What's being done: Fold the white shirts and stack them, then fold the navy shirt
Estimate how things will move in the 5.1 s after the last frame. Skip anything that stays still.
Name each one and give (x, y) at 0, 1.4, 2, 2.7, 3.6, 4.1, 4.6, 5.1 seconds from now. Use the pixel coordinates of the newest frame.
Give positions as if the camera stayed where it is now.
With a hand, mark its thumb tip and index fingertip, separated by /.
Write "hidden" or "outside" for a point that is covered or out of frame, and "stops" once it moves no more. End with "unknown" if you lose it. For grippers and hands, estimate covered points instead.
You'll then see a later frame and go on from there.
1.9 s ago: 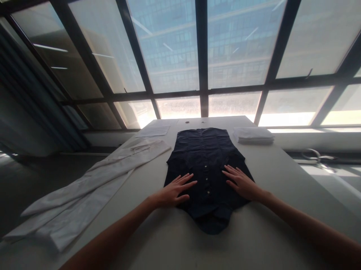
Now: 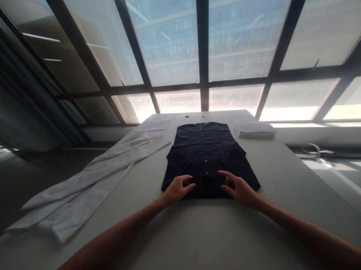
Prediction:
navy button-up shirt: (206, 157) (206, 158) (206, 158) (206, 158) (206, 158) (206, 158) (205, 159) (199, 159)
left hand: (196, 185)/(194, 183) (200, 207)/(203, 183) (197, 190)/(205, 178) (198, 193)/(206, 181) (215, 187)/(218, 175) stops
right hand: (222, 187)/(218, 172) (223, 213)/(214, 191) (226, 200)/(217, 187) (223, 204)/(215, 198) (251, 160)/(247, 158) (247, 161)/(248, 160) (241, 158)/(239, 155) (220, 156)/(221, 145)

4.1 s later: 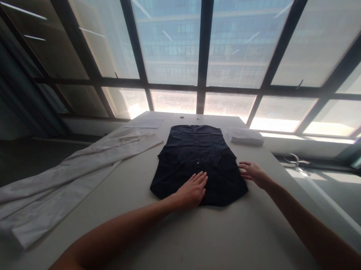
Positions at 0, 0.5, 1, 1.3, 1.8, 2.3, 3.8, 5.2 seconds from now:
navy button-up shirt: (197, 161) (197, 161) (192, 161) (189, 161) (191, 167) stops
right hand: (238, 165)/(238, 165) (232, 162)/(230, 160) (212, 160)/(214, 148) (203, 164)/(201, 158) (207, 169)/(204, 160) (208, 189)/(203, 175) (204, 138)/(208, 135) (201, 188)/(197, 173)

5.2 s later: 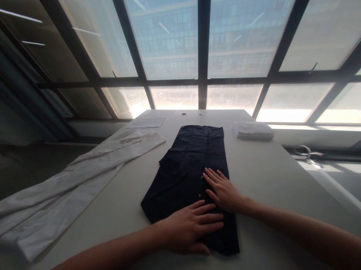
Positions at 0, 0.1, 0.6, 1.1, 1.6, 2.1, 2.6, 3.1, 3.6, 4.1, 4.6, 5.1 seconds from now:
navy button-up shirt: (196, 174) (196, 174) (196, 174) (196, 174) (199, 160) (202, 159) (206, 158) (207, 158) (208, 161) (214, 166) (216, 165) (219, 163)
left hand: (211, 255)/(227, 226) (211, 251)/(227, 222) (207, 192)/(215, 177) (194, 174)/(201, 163) (169, 166)/(164, 162) unknown
right hand: (208, 190)/(202, 173) (208, 188)/(203, 171) (213, 165)/(210, 155) (203, 182)/(203, 168) (202, 182)/(203, 169) (202, 182)/(202, 169) (203, 182)/(201, 168) (203, 182)/(203, 168) (208, 185)/(205, 169) (229, 185)/(219, 171) (214, 205)/(203, 189) (247, 207)/(220, 195)

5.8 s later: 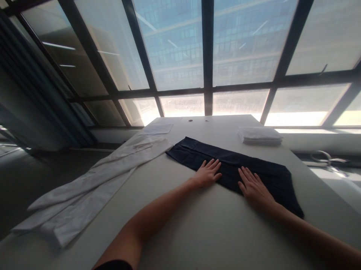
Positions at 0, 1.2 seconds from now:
right hand: (239, 182)/(238, 169) (244, 171)/(241, 159)

